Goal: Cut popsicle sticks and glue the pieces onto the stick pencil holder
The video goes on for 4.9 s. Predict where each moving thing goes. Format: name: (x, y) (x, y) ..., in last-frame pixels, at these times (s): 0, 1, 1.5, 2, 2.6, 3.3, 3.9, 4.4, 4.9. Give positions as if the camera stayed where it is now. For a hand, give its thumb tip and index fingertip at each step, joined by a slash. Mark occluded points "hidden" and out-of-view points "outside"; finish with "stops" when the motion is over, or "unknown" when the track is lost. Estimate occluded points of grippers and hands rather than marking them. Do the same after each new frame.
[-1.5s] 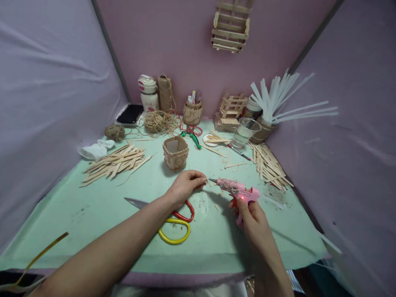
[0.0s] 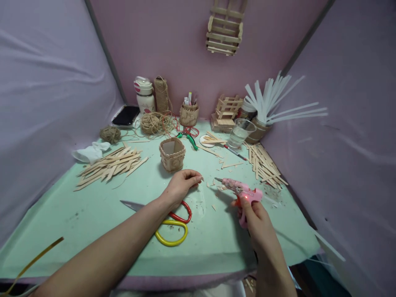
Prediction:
pink hot glue gun: (244, 193) (260, 195) stops
small wooden stick ornament: (202, 180) (203, 185) (204, 187) stops
tiny cut popsicle stick piece: hidden (216, 205) (213, 195) (209, 188) stops
left hand: (206, 177)/(202, 178) (206, 184)/(204, 184) (207, 185)/(205, 186) stops
right hand: (242, 194)/(236, 203) (219, 204)/(215, 207) (214, 193)/(214, 196) (211, 183)/(211, 184) (209, 185)/(209, 185) (208, 185)/(208, 185) (210, 182)/(209, 186) (209, 186)/(208, 190) (209, 186)/(208, 191)

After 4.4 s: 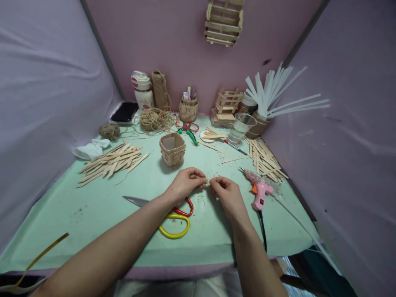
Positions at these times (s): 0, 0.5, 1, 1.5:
left hand: (210, 180)/(205, 178) (210, 180)/(205, 180) (210, 180)/(206, 179) (214, 178)/(210, 185)

